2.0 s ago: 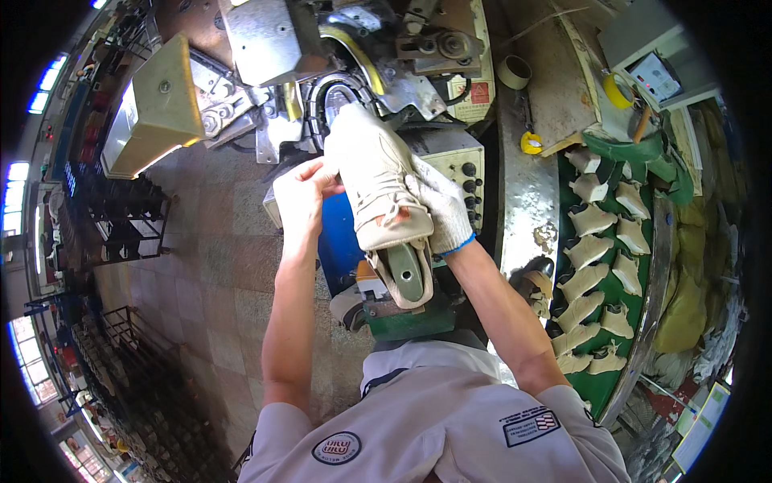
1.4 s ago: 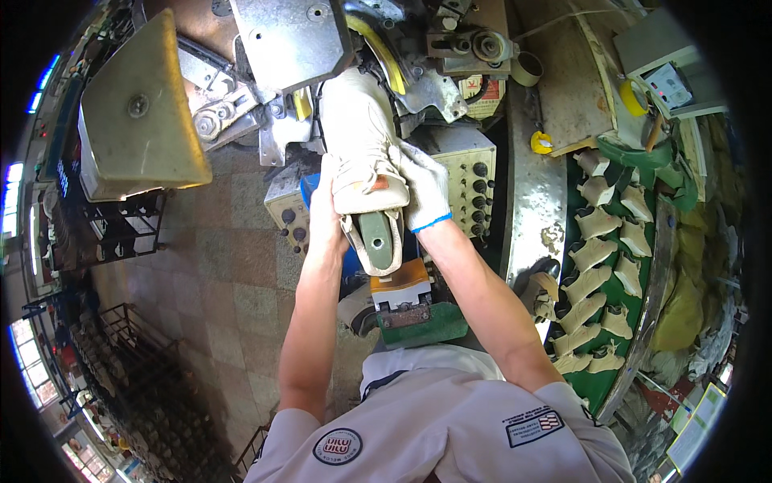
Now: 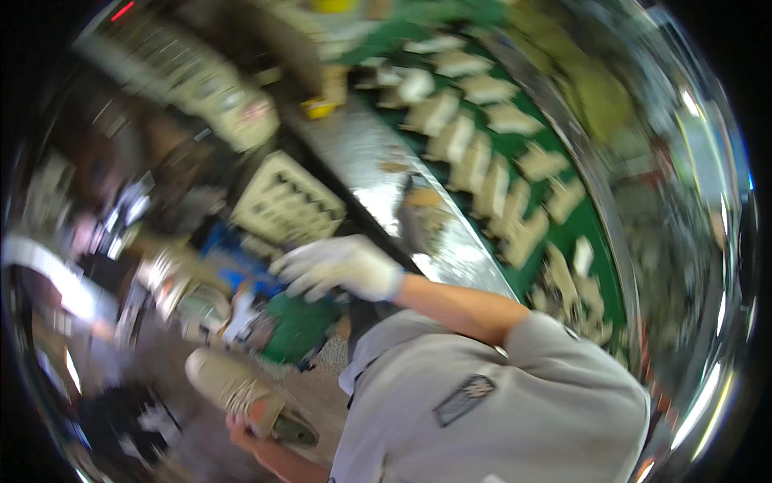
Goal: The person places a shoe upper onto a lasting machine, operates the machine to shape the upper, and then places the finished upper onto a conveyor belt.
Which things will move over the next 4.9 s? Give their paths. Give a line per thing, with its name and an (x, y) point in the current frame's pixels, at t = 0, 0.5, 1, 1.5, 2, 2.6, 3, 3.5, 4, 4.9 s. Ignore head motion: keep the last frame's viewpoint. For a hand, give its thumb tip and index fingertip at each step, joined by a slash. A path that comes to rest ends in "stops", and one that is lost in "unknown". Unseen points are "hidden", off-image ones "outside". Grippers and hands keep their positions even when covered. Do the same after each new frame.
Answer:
beige shoe upper on last: (247, 396) (545, 247) (581, 255) stops
beige shoe upper on last: (181, 292) (181, 292) (175, 296) (170, 299) (239, 334) (239, 334) (260, 327) (276, 321) (389, 307) (551, 271)
beige shoe upper on last: (527, 238) (520, 248) (514, 255) (496, 226) (249, 284) (193, 278) (195, 275) (189, 282) stops
left hand: (234, 413)/(233, 399) (188, 312)/(176, 313) (198, 259)/(184, 265) (187, 321)/(165, 311) (208, 281)/(205, 275) (180, 291)/(184, 280) (187, 289)/(204, 274) (280, 321)/(265, 320) (288, 336)/(280, 337) (188, 313)/(178, 318)
right hand: (321, 273)/(294, 260) (558, 229)/(549, 230) (522, 238)/(527, 249) (521, 210)/(503, 204) (241, 251)/(235, 246) (185, 246)/(183, 241) (192, 245)/(197, 247) (287, 223)/(279, 219) (343, 233)/(333, 229) (537, 243)/(553, 247)

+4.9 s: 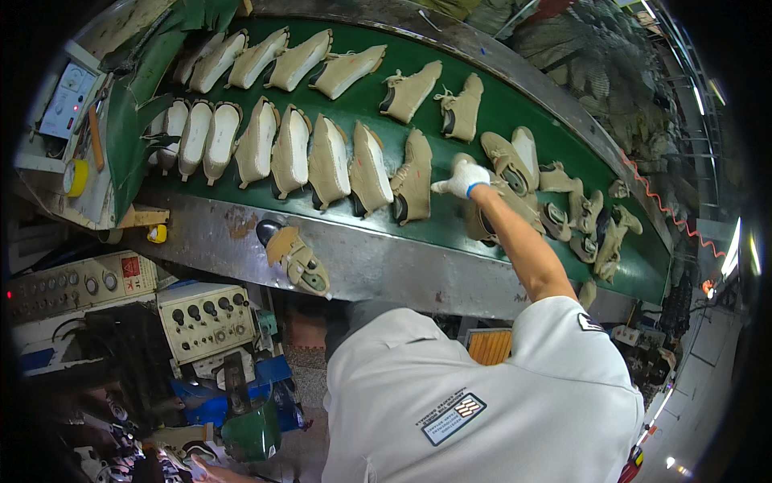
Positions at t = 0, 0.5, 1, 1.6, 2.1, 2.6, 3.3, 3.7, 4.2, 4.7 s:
beige shoe upper on last: (474, 199) (456, 191) stops
beige shoe upper on last: (181, 442) (187, 449) (219, 439) (269, 445) (269, 445) (293, 400) (226, 457) (437, 180) (464, 167) (464, 167)
beige shoe upper on last: (414, 176) (408, 177) (200, 384) (183, 442) (180, 435) stops
beige shoe upper on last: (462, 106) (462, 106) (462, 106) (462, 106) (462, 106) (462, 106) (462, 106) (462, 106) (468, 106) (374, 172)
left hand: (192, 460)/(192, 464) (199, 449)/(209, 458) (222, 461)/(205, 452) (182, 450)/(176, 447) (187, 439)/(183, 425) (263, 378)/(267, 374) (234, 473)/(229, 463) (193, 470)/(193, 472) (164, 394)/(162, 401) (194, 444)/(180, 452)
right hand: (434, 187)/(460, 172) (419, 186)/(406, 172) (196, 354)/(193, 366) (167, 427)/(160, 414) (169, 416)/(168, 411) (183, 377)/(180, 363) (193, 423)/(202, 439) (440, 153)/(429, 162) (460, 106)/(468, 110) (396, 156)/(376, 160)

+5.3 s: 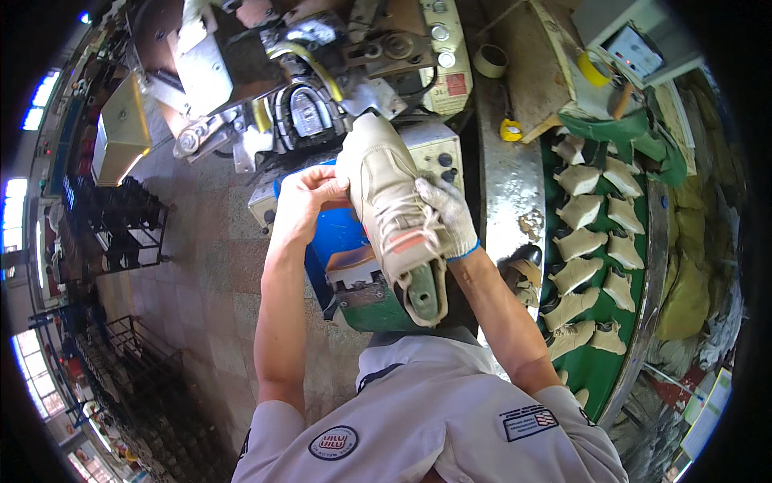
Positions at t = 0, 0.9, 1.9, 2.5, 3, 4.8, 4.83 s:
beige shoe upper on last: (304, 208) (322, 291) (345, 317) (533, 308) (591, 373) stops
beige shoe upper on last: (392, 211) (314, 156) (295, 193) (295, 193) hidden hidden hidden
beige shoe upper on last: (571, 339) (571, 339) (571, 339) (571, 339) (555, 313) (264, 196) (265, 194)
left hand: (345, 179)/(348, 172) (307, 174)/(329, 169) (354, 281)/(346, 274) (356, 249)/(355, 233) (258, 196)/(250, 195) (266, 202)/(270, 190) (267, 201)/(270, 189)
right hand: (418, 185)/(410, 177) (343, 134)/(338, 144) (461, 221)/(454, 206) (547, 272)/(533, 258) (562, 316)/(566, 321) (286, 166)/(284, 173) (287, 166)/(285, 172)

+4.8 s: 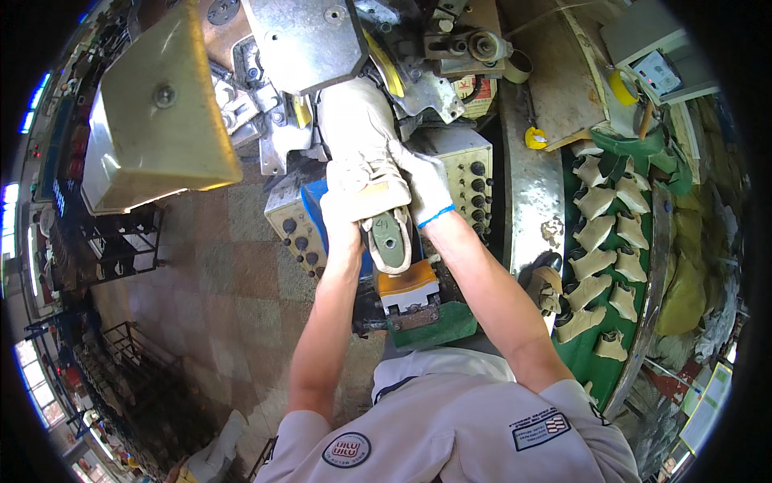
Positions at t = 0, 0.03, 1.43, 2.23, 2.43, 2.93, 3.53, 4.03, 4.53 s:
beige shoe upper on last: hidden hidden (557, 367) (590, 379) stops
beige shoe upper on last: (365, 175) (367, 174) (548, 254) (403, 209) (406, 201) hidden hidden hidden (357, 287)
beige shoe upper on last: (581, 322) (581, 322) (581, 322) (582, 332) (588, 348) (473, 277) (361, 186) (366, 182) (359, 190)
left hand: (354, 182)/(355, 167) (355, 181)/(356, 166) (371, 329)/(365, 304) (313, 194)/(286, 191) (319, 198)/(294, 174) (419, 244)/(411, 217) (319, 183)/(309, 167) (360, 198)/(366, 188) (385, 257)/(370, 247)
right hand: (392, 146)/(381, 152) (393, 146)/(382, 152) (565, 300)/(539, 273) (574, 328)/(573, 323) (587, 350)/(575, 335) (501, 248)/(470, 237) (389, 151)/(376, 151) (390, 150)/(381, 158) (500, 223)/(485, 219)

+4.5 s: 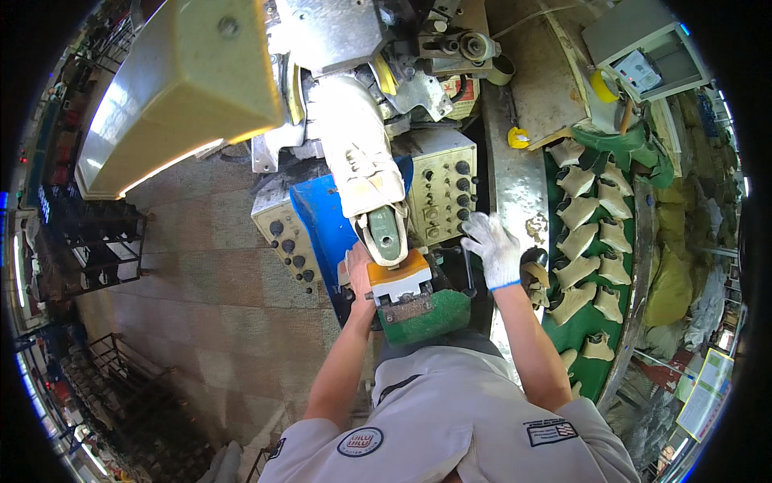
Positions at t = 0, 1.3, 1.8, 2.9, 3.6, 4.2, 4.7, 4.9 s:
beige shoe upper on last: (347, 280) (553, 370) stops
beige shoe upper on last: (359, 169) (359, 169) (354, 187) (367, 315) (367, 315) (490, 305) (559, 295) (578, 336)
beige shoe upper on last: (573, 303) (573, 303) (584, 318) (365, 180) (367, 172) (381, 315) stops
left hand: (375, 252)/(359, 242) (292, 193)/(263, 200) (334, 191)/(303, 180) (315, 162)/(303, 148) (333, 183)/(353, 178) (342, 307)/(336, 303) (425, 251)/(403, 228) (441, 189)/(420, 167)
right hand: (495, 215)/(479, 213) (573, 326)/(577, 334) (585, 323)/(577, 313) (392, 146)/(381, 142) (392, 148)/(384, 148) (528, 257)/(504, 243) (577, 276)/(570, 266) (597, 321)/(585, 324)

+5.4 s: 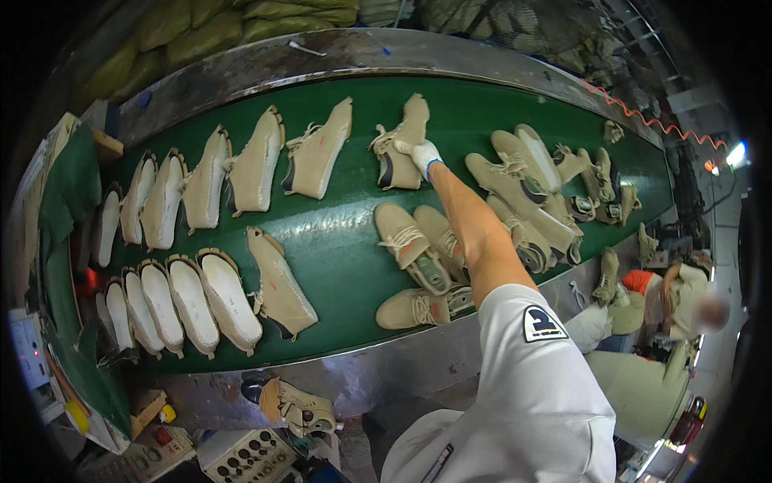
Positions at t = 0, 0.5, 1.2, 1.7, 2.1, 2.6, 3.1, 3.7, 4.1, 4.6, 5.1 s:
beige shoe upper on last: outside outside outside outside outside outside outside (419, 181) (468, 166) hidden hidden
beige shoe upper on last: (407, 145) (272, 374) outside outside outside outside outside outside outside outside outside
beige shoe upper on last: (318, 150) (318, 150) (318, 150) (318, 150) (318, 150) (318, 150) (318, 150) (318, 150) (318, 140) outside outside
right hand: (385, 142)/(397, 140) (287, 350)/(261, 353) outside outside outside outside outside (381, 204)/(403, 192) (302, 146)/(313, 142) (213, 441)/(208, 450) outside

